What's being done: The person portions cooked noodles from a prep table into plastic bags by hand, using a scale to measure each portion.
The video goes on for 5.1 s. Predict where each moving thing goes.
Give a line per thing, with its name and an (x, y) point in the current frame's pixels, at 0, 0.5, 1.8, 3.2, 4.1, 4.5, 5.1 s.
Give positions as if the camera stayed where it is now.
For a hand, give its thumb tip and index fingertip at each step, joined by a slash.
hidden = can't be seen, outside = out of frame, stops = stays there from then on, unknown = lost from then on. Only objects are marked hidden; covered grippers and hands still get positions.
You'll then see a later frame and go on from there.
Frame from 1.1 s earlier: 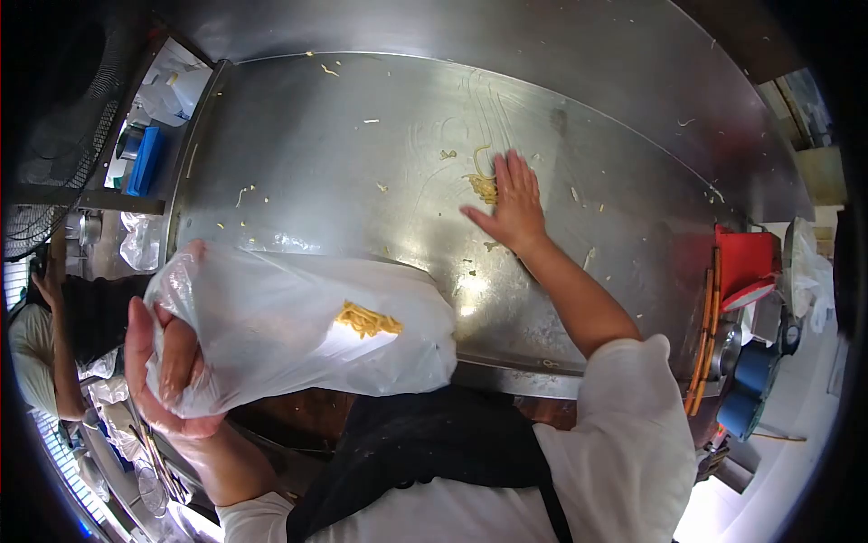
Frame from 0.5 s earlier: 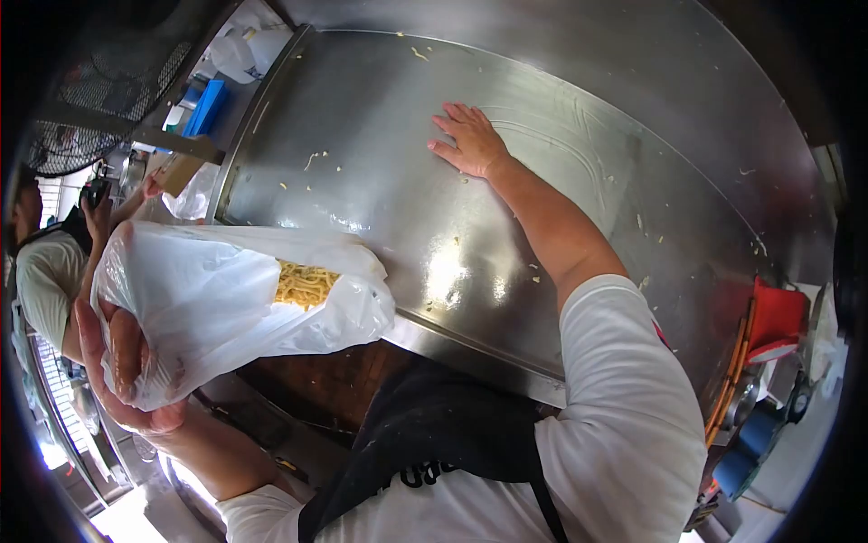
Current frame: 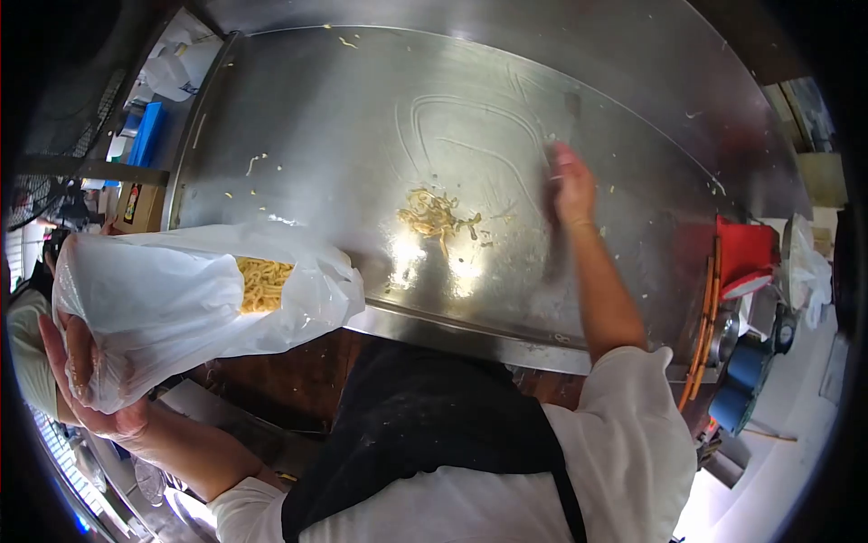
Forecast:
white plastic bag of noodles: (203, 301) (194, 282) (405, 199) (450, 197) (477, 247) (444, 264) (507, 265)
left hand: (56, 363)/(54, 306) (59, 342)/(45, 296) (250, 94)/(293, 159) (293, 104)/(324, 124) (311, 168)/(348, 194) (324, 194)/(364, 209) (435, 302)/(438, 208)
right hand: (559, 162)/(553, 151) (609, 194)/(630, 184) (533, 326)/(545, 336) (642, 294)/(644, 301) (572, 308)/(576, 322) (457, 252)/(478, 244) (560, 250)/(576, 254)

